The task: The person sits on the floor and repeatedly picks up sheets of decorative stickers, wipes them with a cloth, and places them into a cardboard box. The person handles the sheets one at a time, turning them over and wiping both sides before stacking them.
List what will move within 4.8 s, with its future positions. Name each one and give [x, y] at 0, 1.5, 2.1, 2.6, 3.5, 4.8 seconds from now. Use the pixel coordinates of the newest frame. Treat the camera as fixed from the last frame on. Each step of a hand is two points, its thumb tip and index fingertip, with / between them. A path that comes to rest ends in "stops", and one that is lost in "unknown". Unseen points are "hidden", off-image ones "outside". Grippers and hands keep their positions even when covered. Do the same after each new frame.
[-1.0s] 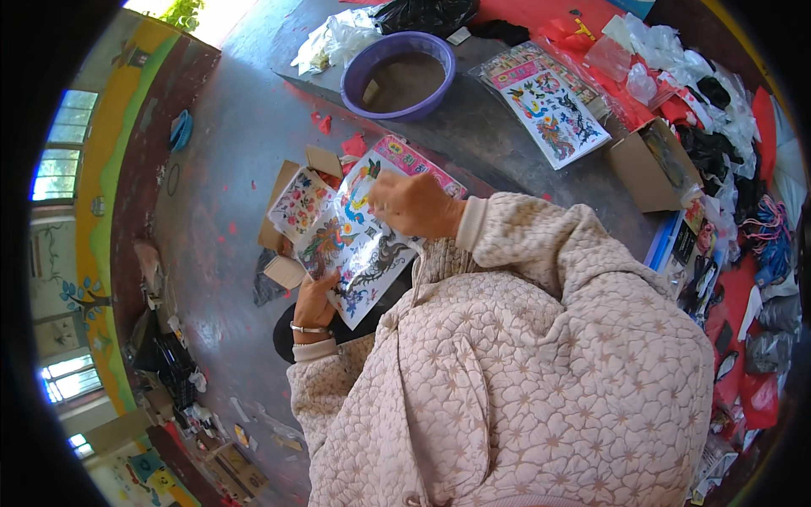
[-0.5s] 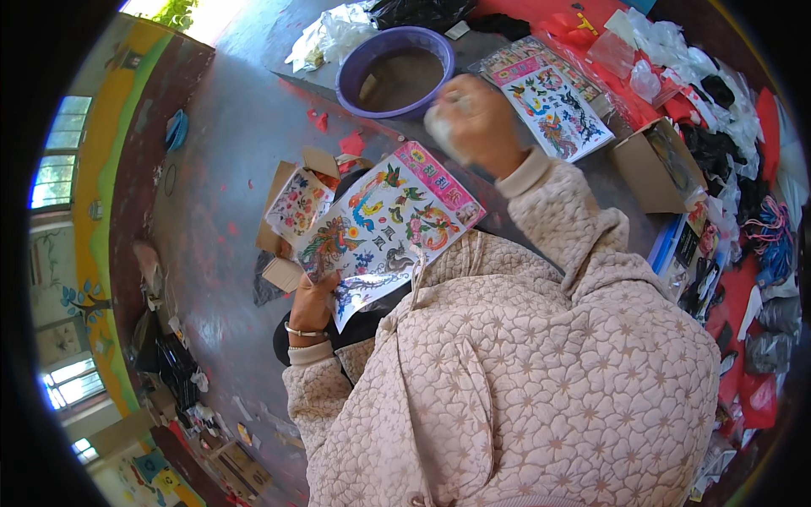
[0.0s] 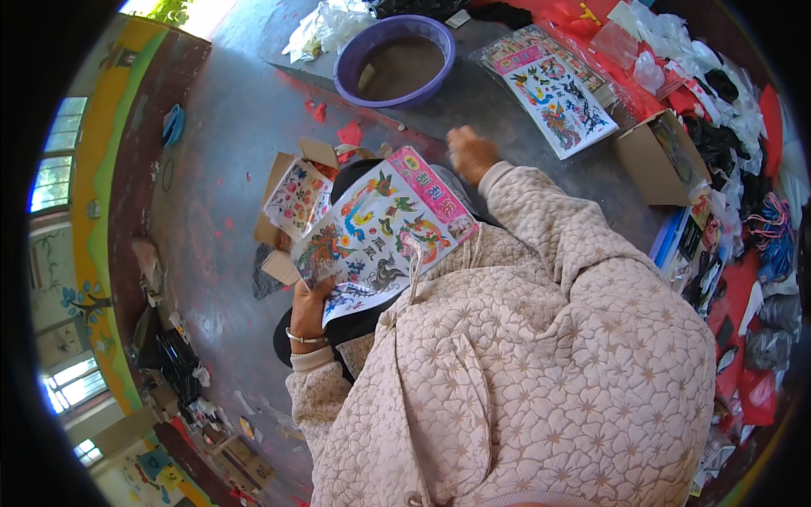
dragon and phoenix sticker sheet: [383, 231] [359, 175] [255, 144] [259, 172] [229, 240] [356, 223]
small white wiping cloth: hidden [512, 135] [425, 113] [370, 135] hidden [329, 262]
left hand: [333, 278]/[331, 261] [312, 229]/[312, 209] [211, 233]/[228, 214] [229, 242]/[239, 232] [273, 273]/[255, 229] [328, 265]/[329, 250]
right hand: [449, 143]/[451, 138] [481, 82]/[440, 112] [353, 81]/[345, 80] [322, 119]/[321, 121] [278, 232]/[244, 218] [328, 256]/[312, 238]

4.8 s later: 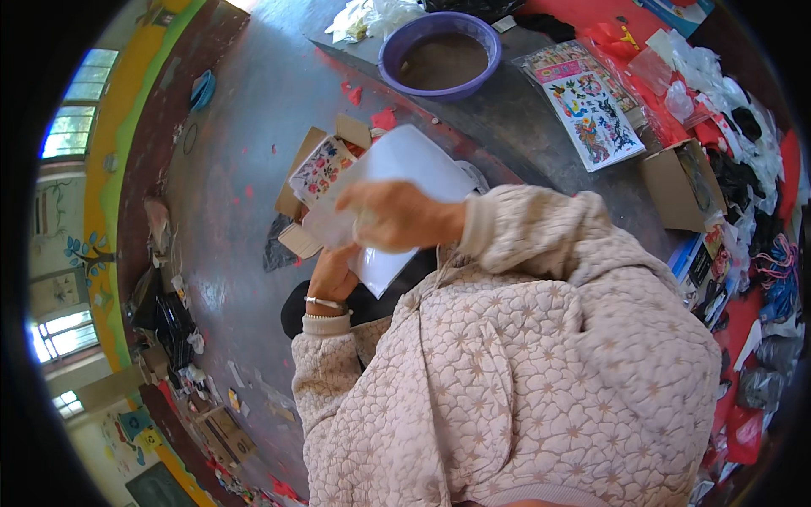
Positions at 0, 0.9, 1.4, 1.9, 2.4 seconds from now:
dragon and phoenix sticker sheet: [390, 200] [402, 221] [402, 219] [395, 228] [434, 210]
small white wiping cloth: [365, 231] [396, 167] [413, 167] [425, 168] [402, 177]
left hand: [356, 238]/[359, 223] [366, 252]/[369, 237] [356, 253]/[357, 239] [354, 258]/[355, 246] [391, 216]/[396, 199]
right hand: [364, 224]/[351, 204] [393, 153]/[387, 143] [469, 142]/[467, 138] [434, 154]/[433, 149] [391, 169]/[385, 159]

